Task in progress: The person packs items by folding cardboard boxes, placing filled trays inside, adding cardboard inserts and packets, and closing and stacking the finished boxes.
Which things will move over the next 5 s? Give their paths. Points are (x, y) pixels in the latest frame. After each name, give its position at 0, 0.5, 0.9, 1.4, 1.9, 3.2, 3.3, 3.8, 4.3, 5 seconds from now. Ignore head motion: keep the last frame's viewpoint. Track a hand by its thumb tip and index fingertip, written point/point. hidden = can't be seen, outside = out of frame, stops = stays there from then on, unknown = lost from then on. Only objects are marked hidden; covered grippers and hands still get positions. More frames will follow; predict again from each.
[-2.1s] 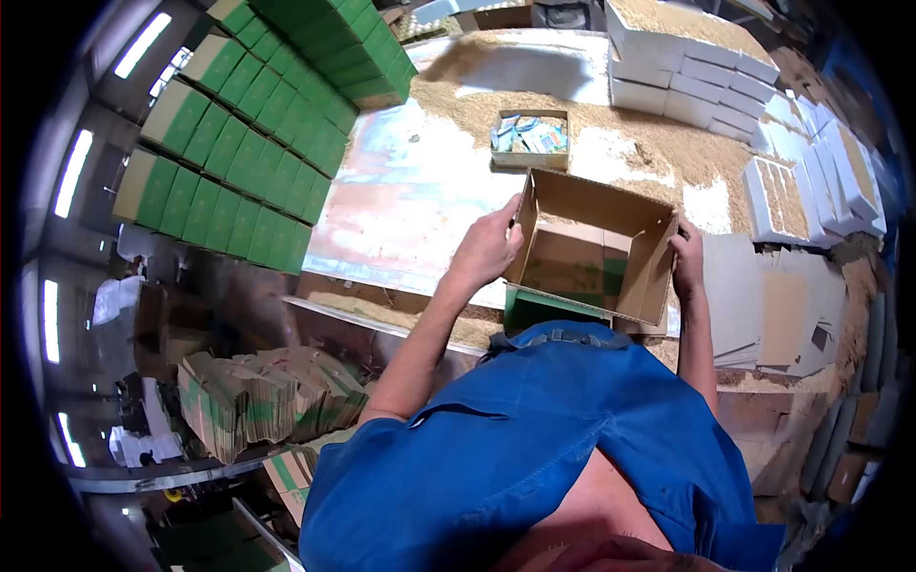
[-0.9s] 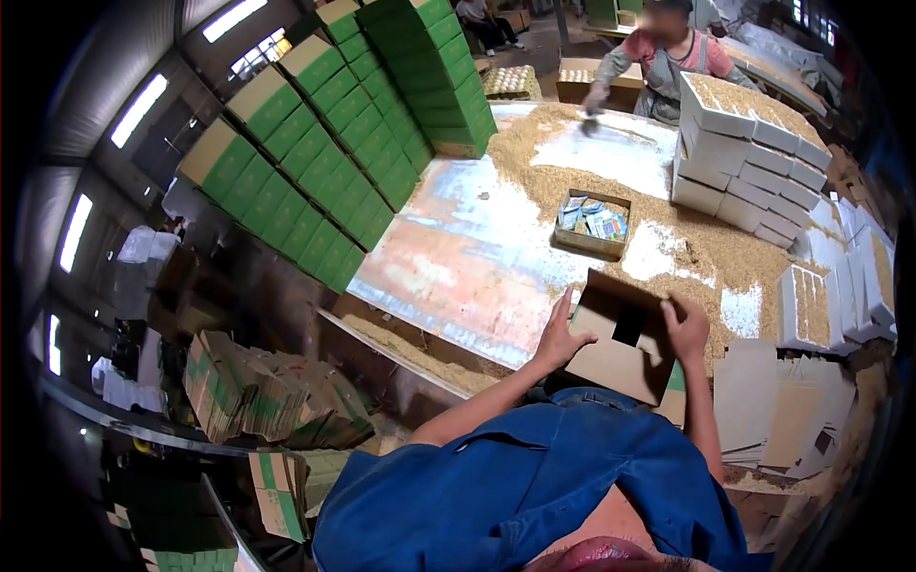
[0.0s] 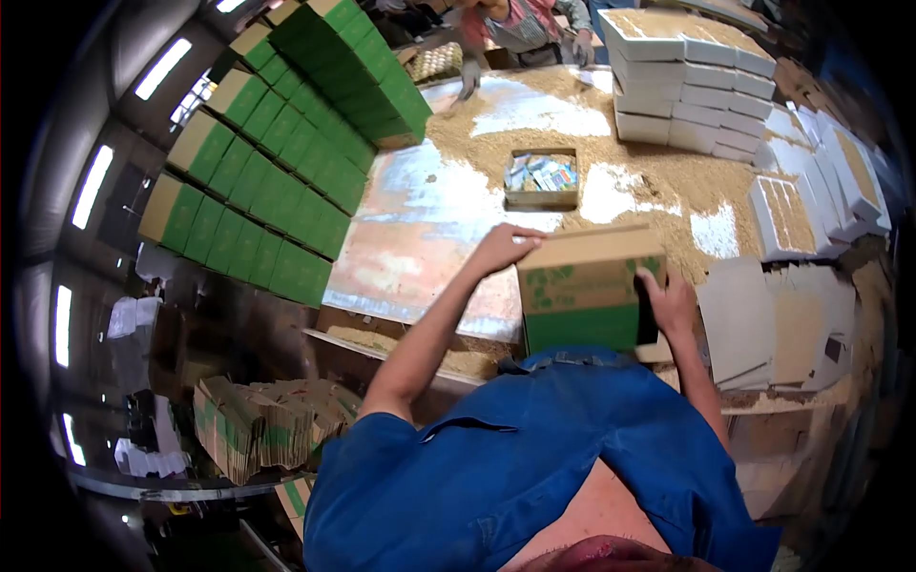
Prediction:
green and brown cardboard box: (591, 289) (581, 277) (600, 316) (595, 309) (593, 310) (596, 339) (595, 340) (598, 339) (601, 302) (607, 299)
white foam tray filled with husks: (784, 216) (784, 216) (784, 216) (784, 216) (785, 219) (618, 285) (614, 287) (612, 285) (602, 299) (614, 301)
left hand: (538, 242)/(541, 238) (516, 253)/(524, 267) (554, 287)/(559, 292) (558, 302)/(558, 295) (560, 301)/(555, 293) (568, 288)/(565, 273) (565, 289)/(563, 277) (554, 293)/(559, 290) (549, 302)/(557, 285) (594, 338)/(621, 300)
right hand: (640, 273)/(656, 263) (623, 305)/(635, 273) (636, 259)/(654, 279) (756, 244)/(752, 256) (777, 236)/(777, 251) (664, 316)/(661, 314) (658, 315)/(656, 314) (653, 305)/(653, 312) (647, 320)/(659, 312) (710, 325)/(733, 303)

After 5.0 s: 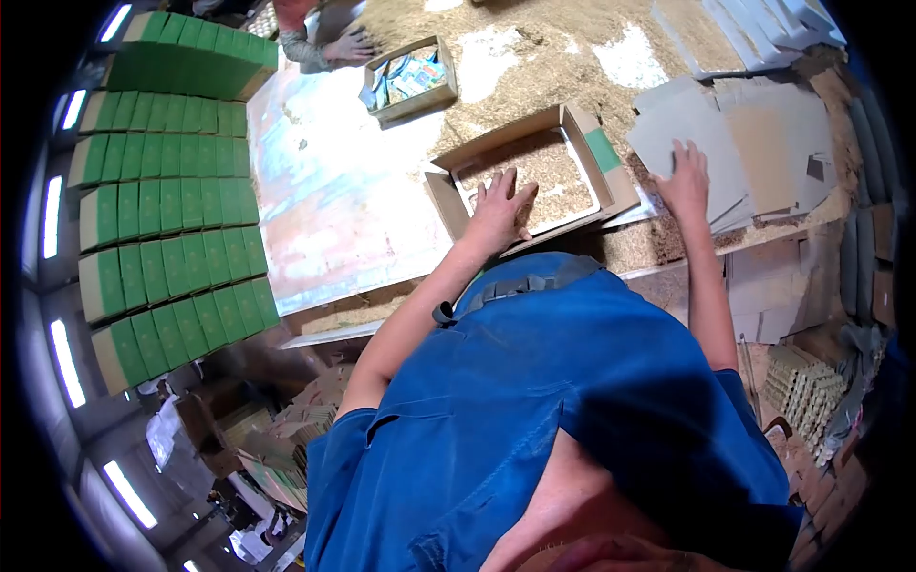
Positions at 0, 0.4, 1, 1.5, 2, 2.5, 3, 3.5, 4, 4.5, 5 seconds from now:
green and brown cardboard box: (518, 183) (518, 183) (518, 183) (518, 183) (518, 183) (518, 183) (518, 183) (523, 190) (516, 188) (402, 241) (352, 228)
cardboard insert sheet: (687, 150) (688, 145) (671, 133) (663, 108) (543, 103) (517, 194) (325, 236) stops
small blue and white packet: hidden hidden hidden (412, 155) (386, 163) (414, 195) (517, 189) (539, 203) (539, 203) (539, 203) hidden
left hand: (524, 237)/(536, 184) (523, 222)/(531, 183) (379, 174)/(364, 172) (397, 157)/(386, 156) (365, 163)/(364, 166) (393, 205)/(392, 204) (478, 200)/(476, 170) (463, 210)/(455, 197) (487, 223)/(463, 186) (375, 278)/(359, 251) (333, 262)/(320, 240)
right hand: (658, 175)/(678, 142) (666, 178)/(681, 142) (701, 157)/(694, 132) (714, 135)/(710, 114) (680, 108)/(675, 82) (491, 177)/(477, 155) (588, 141)/(584, 126) (583, 155)/(584, 151) (554, 172)/(573, 149) (444, 217)/(455, 205) (379, 205)/(386, 200)

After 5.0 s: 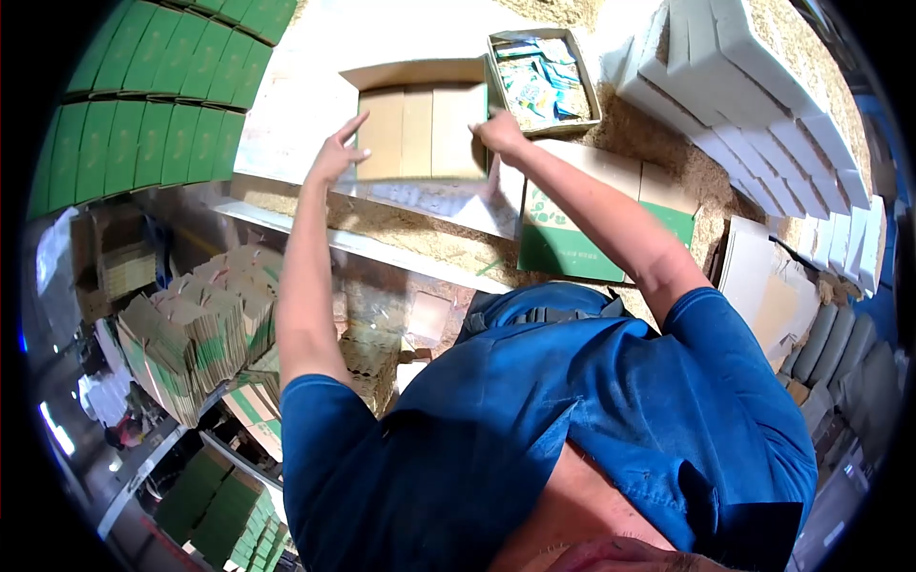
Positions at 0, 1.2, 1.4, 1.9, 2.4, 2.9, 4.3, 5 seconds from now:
green and brown cardboard box: (418, 126) (415, 101) stops
green and brown cardboard box: (601, 217) (607, 224) (607, 225) (639, 218) (652, 247) (672, 278) (644, 228) (628, 232)
left hand: (369, 152)/(366, 114) (526, 231)/(517, 211) (518, 225)/(507, 203) (538, 224)/(537, 211) (575, 222)/(577, 223) (593, 268)/(592, 255) (610, 244)/(575, 160) (615, 240)/(612, 192)
right hand: (471, 126)/(477, 123) (680, 253)/(692, 242) (700, 253)/(705, 252) (760, 252)/(745, 232) (755, 249)/(749, 241) (749, 276)/(748, 272) (747, 199)/(737, 180) (654, 287)/(672, 255)

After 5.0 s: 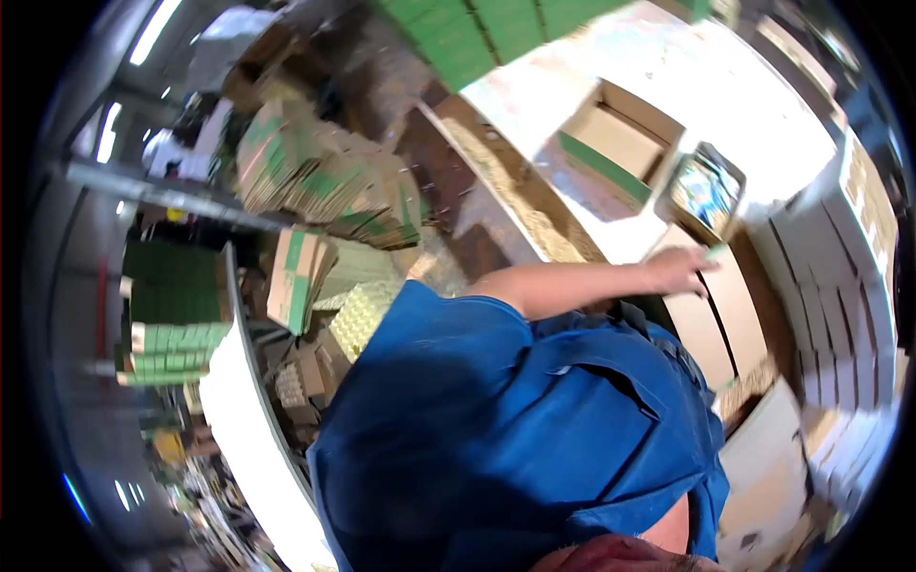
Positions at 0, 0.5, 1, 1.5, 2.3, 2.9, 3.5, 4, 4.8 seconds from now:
green and brown cardboard box: (711, 307) (717, 326) (702, 324) (706, 323) (711, 324) (709, 323) (677, 282) (671, 338) (709, 323)
white foam tray filled with husks: hidden hidden hidden hidden hidden (818, 436) (725, 339) (725, 315) (705, 324)
left hand: (703, 300)/(717, 267) (715, 225)/(700, 246) (687, 248)/(686, 261) (683, 288)/(690, 268) (683, 288)/(689, 272) (681, 285)/(690, 266) (691, 277)/(692, 266) (679, 257)/(677, 260) (690, 282)/(688, 273)
right hand: (700, 381)/(727, 363) (742, 374)/(778, 363) (768, 333)/(770, 328) (860, 366)/(855, 377) unknown

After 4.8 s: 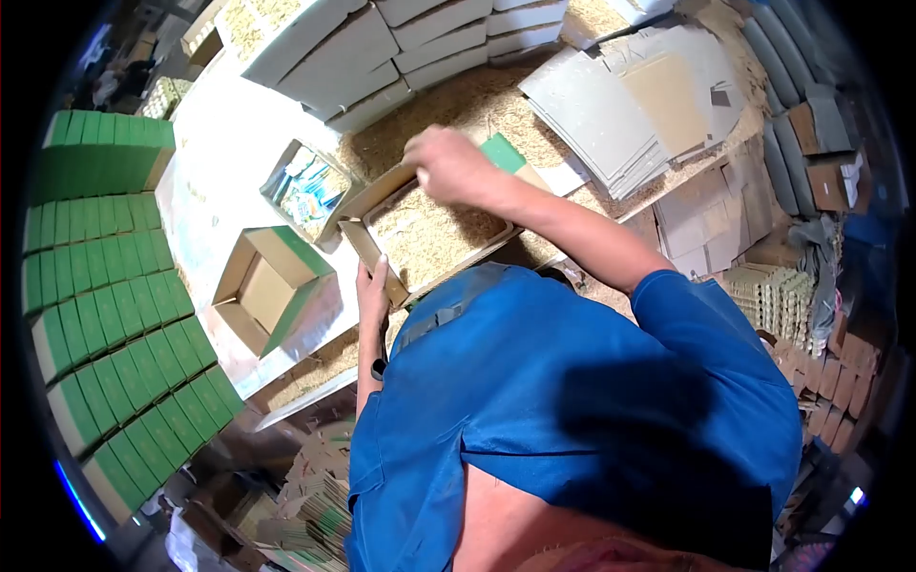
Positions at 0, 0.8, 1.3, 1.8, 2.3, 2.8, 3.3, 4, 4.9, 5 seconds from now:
green and brown cardboard box: (426, 229) (425, 227) (425, 227) (425, 227) (425, 227) (435, 221) (431, 223) (344, 208) (254, 282) (256, 287)
cardboard insert sheet: (594, 119) (560, 115) (404, 138) (427, 233) (242, 298) stops
small blue and white packet: hidden (271, 188) (269, 172) (375, 233) (413, 232) (251, 322) stops
left hand: (380, 256)/(377, 247) (265, 190)/(251, 183) (250, 183)/(251, 179) (363, 251)/(356, 238) (400, 243)/(397, 222) (370, 258)/(363, 245) (409, 257)/(381, 231) (240, 357)/(233, 349) (265, 328)/(261, 322) (252, 333)/(261, 325)
right hand: (438, 163)/(426, 162) (588, 135)/(593, 118) (572, 57)/(556, 37) (396, 198)/(388, 194) (403, 211)/(391, 209) (498, 189)/(494, 178) (466, 212)/(471, 174) (393, 192)/(386, 193) (255, 259)/(272, 253) (261, 271)/(273, 246)

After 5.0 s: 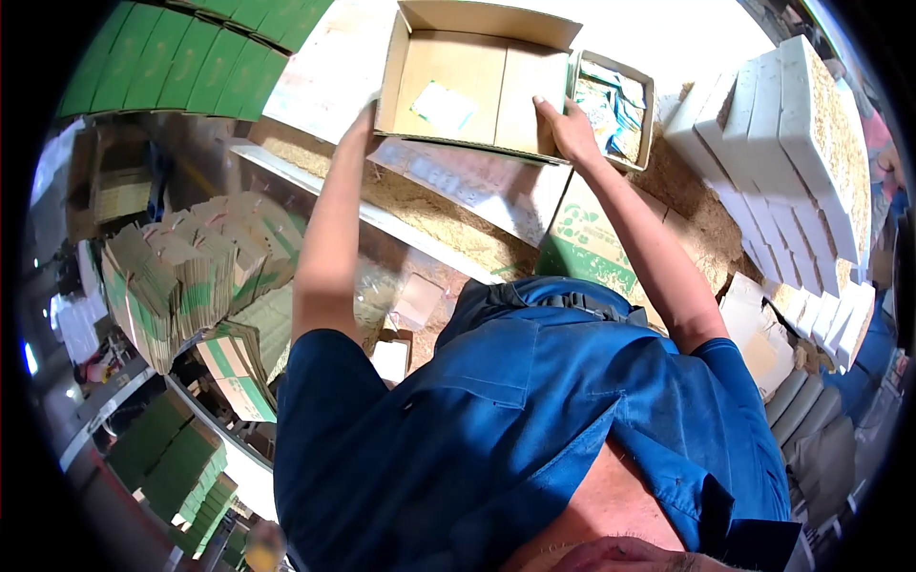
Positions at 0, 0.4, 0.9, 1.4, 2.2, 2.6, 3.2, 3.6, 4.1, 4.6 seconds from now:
green and brown cardboard box: (477, 83) (488, 90) (491, 89) (496, 82) stops
green and brown cardboard box: (601, 240) (601, 240) (601, 240) (601, 240) (646, 236) (633, 264) (660, 259) (650, 254) (661, 260) (638, 249)
left hand: (392, 92)/(398, 96) (427, 89)/(423, 95) (427, 87)/(435, 92) (386, 136)/(395, 130) (589, 235)/(590, 216) (591, 280)/(581, 248) (631, 269)/(629, 254) (620, 266)/(614, 254) (653, 293)/(682, 237) (657, 338)/(664, 274)
right hand: (537, 101)/(554, 98) (550, 99)/(554, 120) (547, 101)/(549, 112) (679, 249)/(690, 241) (734, 320)/(735, 315) (721, 333)/(724, 329) (755, 335)/(748, 315) (742, 322)/(751, 305) (749, 332)/(769, 301) (708, 269)/(725, 265)

